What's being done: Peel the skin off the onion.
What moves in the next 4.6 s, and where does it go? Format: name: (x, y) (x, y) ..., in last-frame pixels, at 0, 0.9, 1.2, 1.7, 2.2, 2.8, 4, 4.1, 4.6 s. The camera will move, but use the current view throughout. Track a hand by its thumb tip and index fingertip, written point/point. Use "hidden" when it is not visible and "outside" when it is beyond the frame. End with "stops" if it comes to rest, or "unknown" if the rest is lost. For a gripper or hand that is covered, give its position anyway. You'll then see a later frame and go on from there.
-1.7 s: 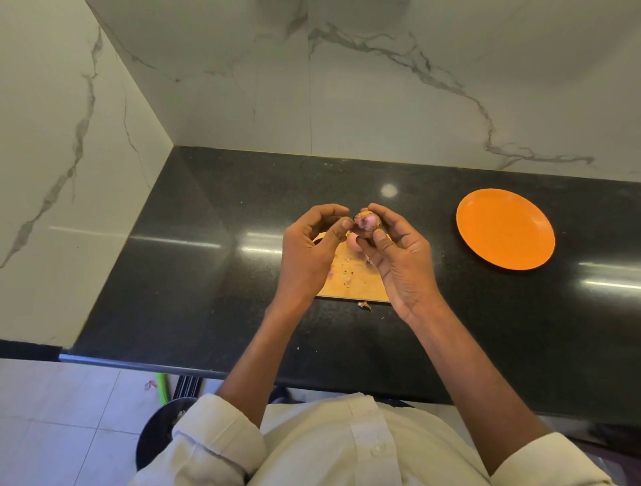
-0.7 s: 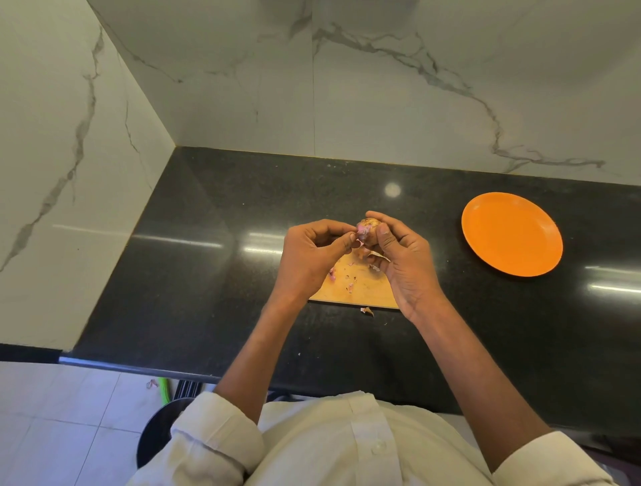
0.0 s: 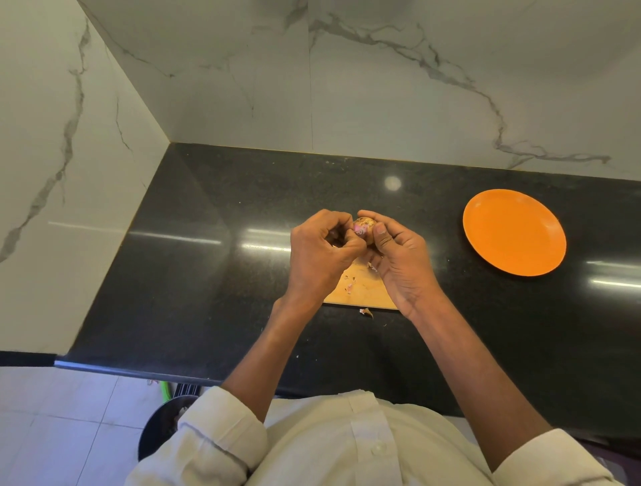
small red onion: (364, 228) (367, 234) (363, 230) (368, 232) (364, 242) stops
left hand: (356, 233)/(354, 234) (356, 234)/(354, 231) (354, 231)/(351, 228) (353, 241)/(353, 224) (349, 248)/(352, 241) (344, 246)/(346, 232) (364, 244)/(354, 237) (354, 243)/(349, 235) (358, 248)/(355, 238)
right hand: (375, 227)/(363, 219) (380, 226)/(364, 221) (375, 227)/(359, 221) (383, 224)/(360, 223) (377, 228)/(350, 232) (382, 228)/(357, 229) (373, 223)/(352, 230) (373, 224)/(351, 230) (380, 224)/(352, 239)

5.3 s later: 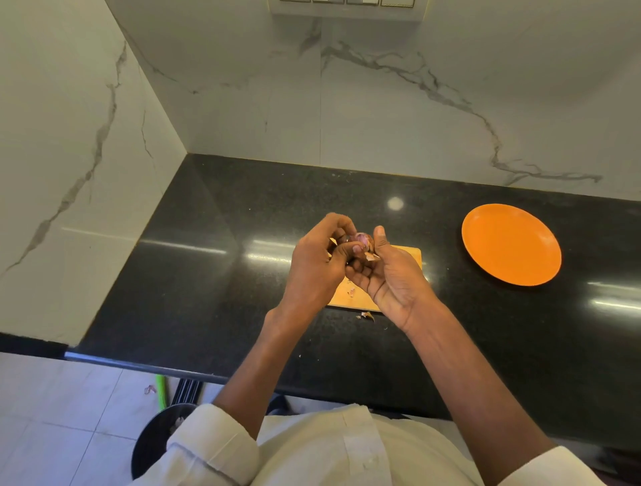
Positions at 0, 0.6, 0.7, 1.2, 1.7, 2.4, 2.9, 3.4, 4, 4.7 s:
small red onion: (362, 243) (360, 233) (360, 233) (355, 228) (366, 220) (356, 225) (362, 224) (353, 242) (348, 245) (356, 228)
left hand: (353, 244)/(355, 233) (351, 234)/(351, 224) (348, 232)/(349, 225) (349, 228)/(345, 229) (346, 229)/(346, 218) (348, 228)/(343, 231) (344, 229)/(345, 221) (345, 252)/(341, 248) (345, 255)/(344, 254) (349, 227)/(349, 235)
right hand: (376, 229)/(352, 242) (371, 228)/(365, 228) (369, 232)/(368, 228) (360, 237)/(365, 218) (368, 231)/(372, 211) (355, 235)/(357, 212) (362, 234)/(360, 211) (361, 252)/(343, 228) (354, 251)/(336, 228) (366, 233)/(355, 218)

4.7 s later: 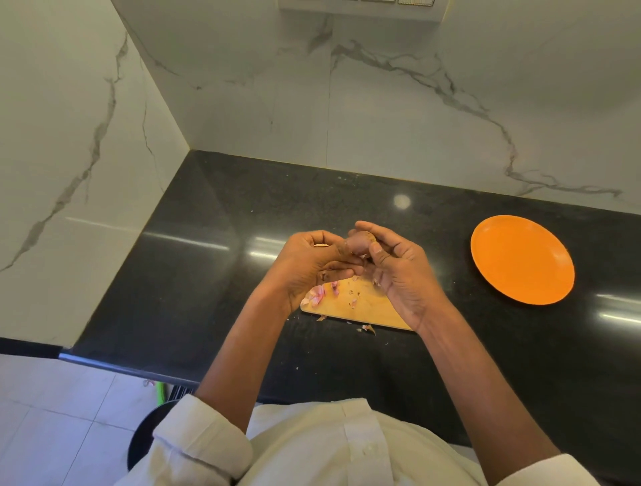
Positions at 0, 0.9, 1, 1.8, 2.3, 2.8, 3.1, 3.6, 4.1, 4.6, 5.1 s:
small red onion: (361, 243) (368, 238) (367, 238) (370, 245) (369, 244) (377, 237) (375, 235) (376, 241) (365, 254) stops
left hand: (353, 243)/(353, 250) (359, 231)/(356, 239) (360, 236)/(354, 236) (363, 251)/(357, 247) (365, 244)/(357, 245) (361, 238)/(360, 238) (354, 237)/(352, 238) (347, 245)/(349, 246) (357, 248)/(356, 238) (365, 255)/(363, 245) (364, 250)/(362, 249)
right hand: (371, 248)/(360, 231) (380, 241)/(370, 225) (375, 241)/(368, 224) (371, 255)/(370, 229) (375, 250)/(371, 226) (382, 244)/(376, 222) (383, 240)/(373, 221) (387, 238)/(370, 231) (376, 248)/(364, 242) stops

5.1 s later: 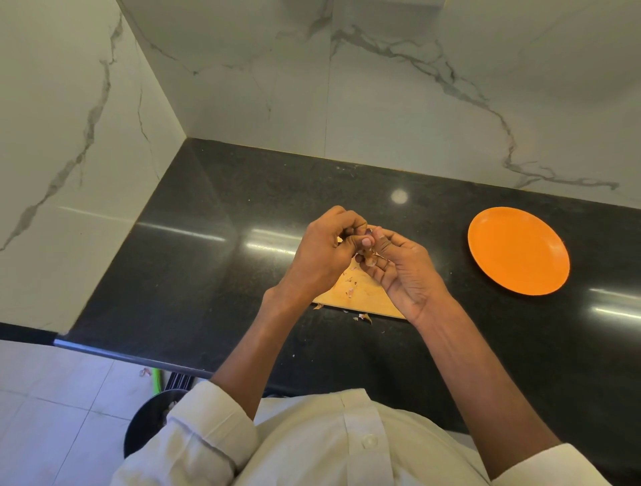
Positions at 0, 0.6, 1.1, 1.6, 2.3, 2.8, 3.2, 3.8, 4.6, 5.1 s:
small red onion: (365, 240) (365, 230) (364, 223) (366, 224) (361, 228) (362, 225) (357, 223) (356, 239) (349, 247) (353, 238)
left hand: (362, 237)/(360, 236) (356, 225)/(356, 219) (341, 219)/(345, 210) (352, 227)/(348, 217) (344, 225)/(346, 224) (343, 222)/(343, 215) (327, 221)/(336, 214) (338, 240)/(342, 233) (353, 253)/(348, 245) (339, 245)/(344, 235)
right hand: (375, 231)/(363, 231) (377, 228)/(366, 221) (367, 236)/(370, 217) (359, 245)/(371, 218) (353, 249)/(359, 212) (356, 244)/(361, 209) (361, 240)/(361, 205) (363, 253)/(357, 221) (354, 252)/(342, 230) (364, 243)/(355, 221)

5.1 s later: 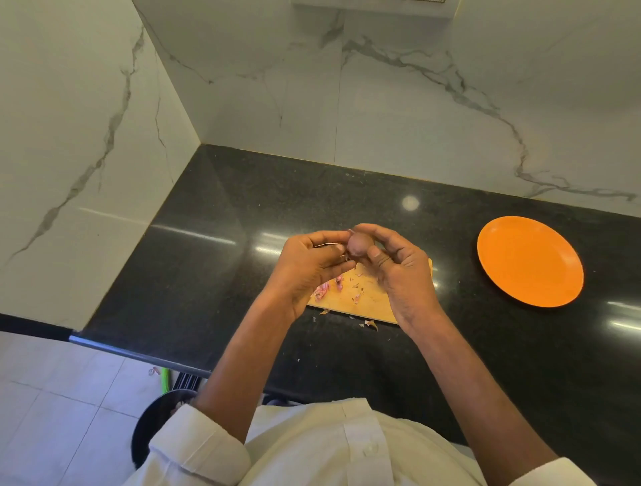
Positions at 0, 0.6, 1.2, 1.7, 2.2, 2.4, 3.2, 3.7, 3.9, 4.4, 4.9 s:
small red onion: (360, 245) (352, 241) (341, 235) (347, 242) (352, 236) (349, 235) (344, 253) (343, 235) (348, 229) (350, 245) (350, 254)
left hand: (345, 252)/(350, 242) (351, 252)/(352, 231) (332, 236)/(344, 223) (337, 236)/(357, 241) (338, 231)/(356, 234) (339, 232)/(354, 231) (332, 247)/(354, 245) (340, 242)/(342, 223) (344, 243)/(340, 225) (347, 253)/(346, 233) (350, 259)/(340, 244)
right hand: (370, 250)/(362, 228) (361, 244)/(361, 231) (346, 254)/(353, 227) (341, 254)/(354, 241) (346, 247)/(355, 232) (353, 242)/(352, 225) (335, 265)/(349, 258) (355, 242)/(362, 216) (355, 243)/(371, 207) (353, 258)/(352, 233) (358, 263)/(348, 234)

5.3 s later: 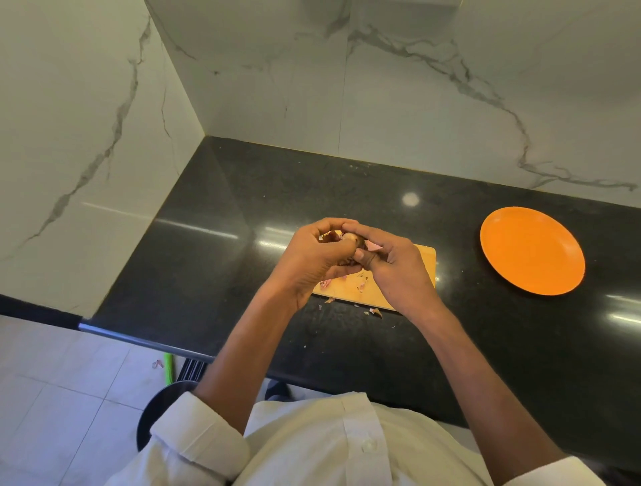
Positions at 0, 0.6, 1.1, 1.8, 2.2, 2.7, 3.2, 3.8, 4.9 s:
small red onion: (353, 243) (358, 243) (366, 246) (365, 253) (364, 255) (371, 261) (371, 259) (376, 241) (375, 237)
left hand: (357, 251)/(359, 227) (358, 247)/(367, 233) (361, 249)/(372, 241) (356, 248)/(357, 250) (351, 252)/(356, 251) (340, 273)/(343, 263) (362, 255)/(361, 243) (377, 239)/(376, 236) (364, 235)/(366, 225)
right hand: (358, 252)/(347, 222) (362, 251)/(353, 222) (367, 250)/(363, 233) (373, 248)/(367, 236) (372, 251)/(368, 236) (384, 254)/(370, 245) (376, 248)/(369, 244) (379, 233)/(375, 232) (383, 233)/(379, 226)

